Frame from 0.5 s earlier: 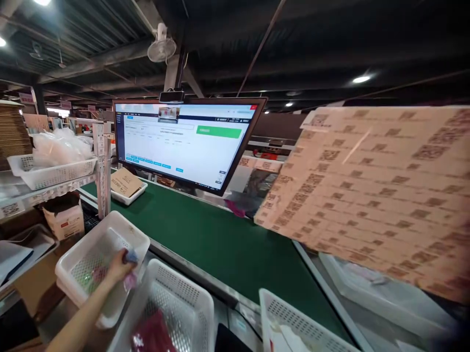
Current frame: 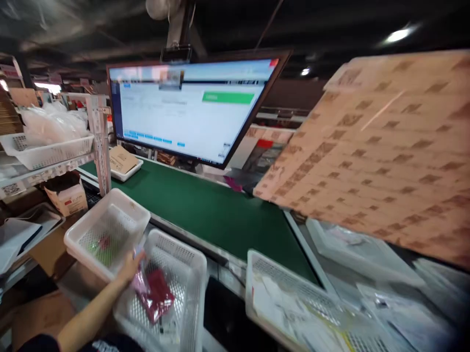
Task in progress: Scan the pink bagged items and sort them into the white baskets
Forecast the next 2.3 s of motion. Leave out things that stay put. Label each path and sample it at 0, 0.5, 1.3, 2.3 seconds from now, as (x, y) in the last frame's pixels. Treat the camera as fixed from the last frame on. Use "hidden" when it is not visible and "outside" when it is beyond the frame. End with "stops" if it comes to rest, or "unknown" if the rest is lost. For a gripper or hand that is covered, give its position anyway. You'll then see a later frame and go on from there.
light pink item in clear bag: (135, 266) (133, 304) (175, 338) (113, 313)

